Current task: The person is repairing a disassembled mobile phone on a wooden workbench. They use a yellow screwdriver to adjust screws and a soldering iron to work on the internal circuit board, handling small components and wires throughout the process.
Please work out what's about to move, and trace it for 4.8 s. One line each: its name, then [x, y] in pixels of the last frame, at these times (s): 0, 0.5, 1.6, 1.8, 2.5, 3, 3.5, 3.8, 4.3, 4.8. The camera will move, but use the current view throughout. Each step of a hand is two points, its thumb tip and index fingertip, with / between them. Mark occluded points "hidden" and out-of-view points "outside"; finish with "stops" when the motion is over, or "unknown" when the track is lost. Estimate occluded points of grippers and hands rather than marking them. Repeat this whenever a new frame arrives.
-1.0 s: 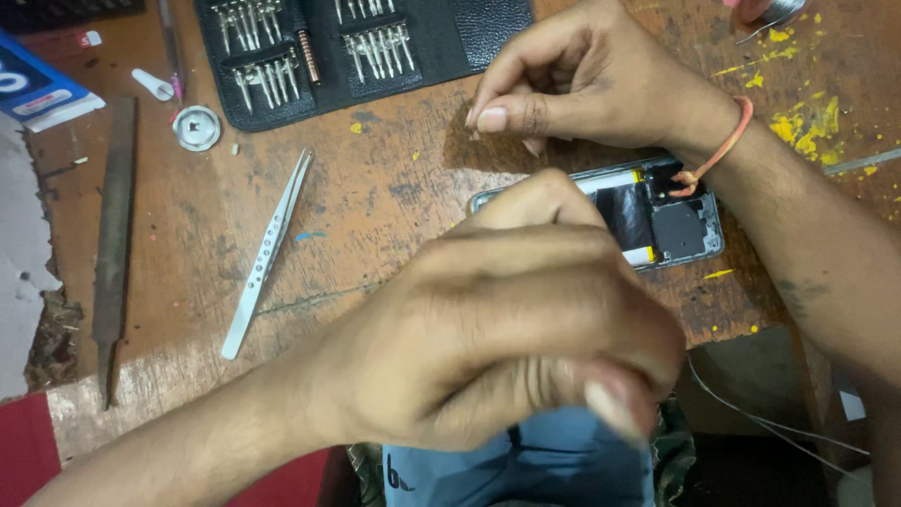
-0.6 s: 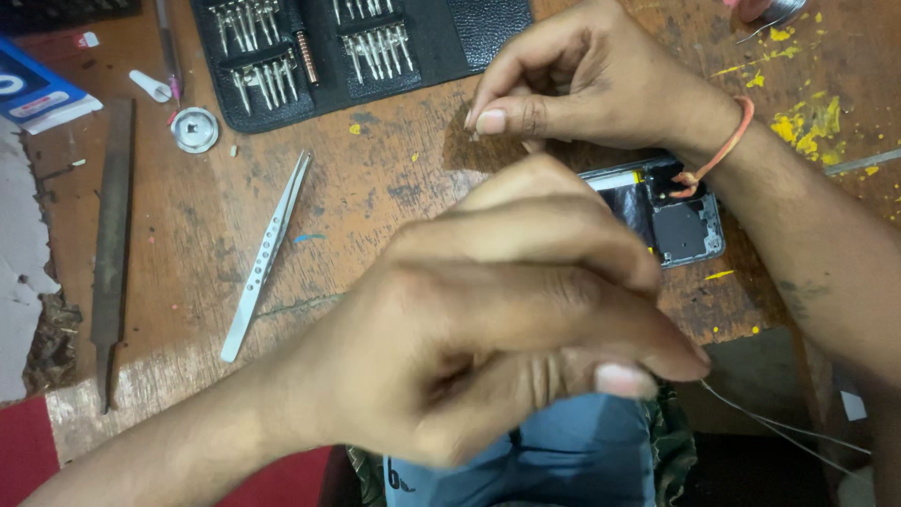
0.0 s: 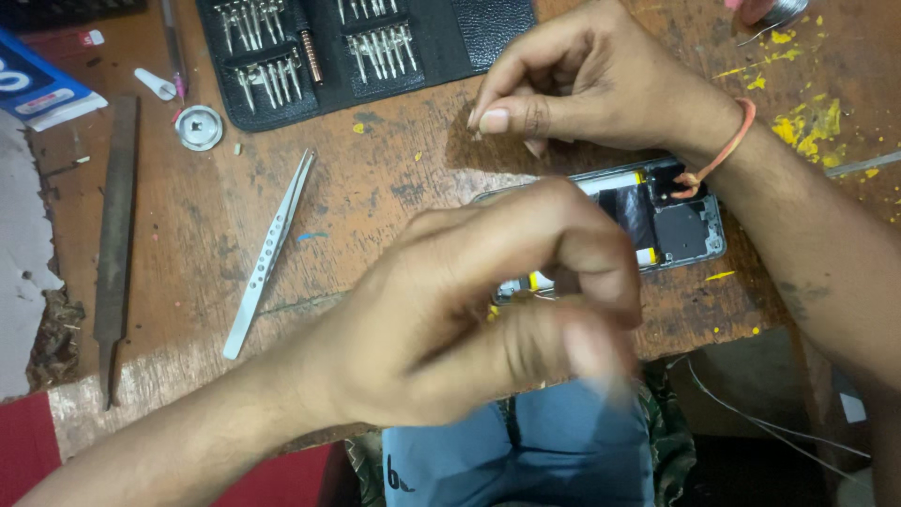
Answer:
yellow screwdriver: hidden [544, 298] [476, 314] [481, 224] [526, 242] [524, 244] [527, 244] [529, 243] [528, 245] [467, 188]
solder wire spool: [770, 10] [770, 10] [770, 10] outside outside stops
left hand: [598, 374]/[590, 306] [603, 360]/[623, 317] [568, 326]/[540, 257] [522, 255]/[566, 187] [548, 290]/[570, 232] [551, 289]/[567, 231] [512, 266]/[568, 232] [506, 271]/[570, 233] [514, 264]/[570, 230] [507, 211]/[536, 142]
right hand: [496, 125]/[484, 118] [497, 123]/[482, 119] [516, 65]/[500, 59] outside unknown

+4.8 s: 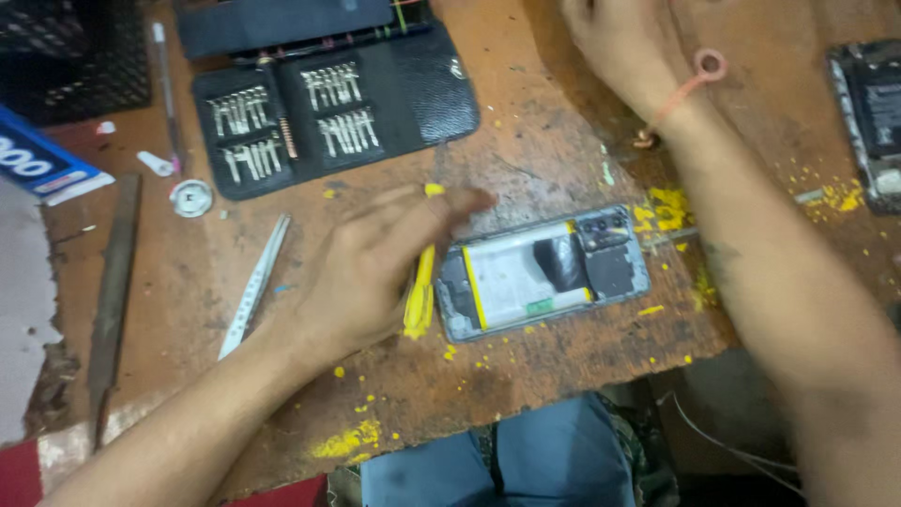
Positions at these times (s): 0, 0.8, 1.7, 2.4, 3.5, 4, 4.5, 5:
yellow screwdriver: [428, 239] [329, 198] [347, 209] [367, 212] [411, 322] [413, 279] [417, 289] [410, 275]
left hand: [463, 257]/[481, 201] [381, 161]/[355, 131] [391, 182]/[373, 155] [401, 188]/[386, 157] [415, 352]/[438, 312] [431, 298]/[432, 263] [458, 299]/[442, 276] [457, 288]/[428, 256]
right hand: outside/[582, 4] [442, 293]/[441, 266] [439, 298]/[428, 288] [504, 335]/[428, 256] [481, 235]/[445, 224] [486, 243]/[444, 222] stops

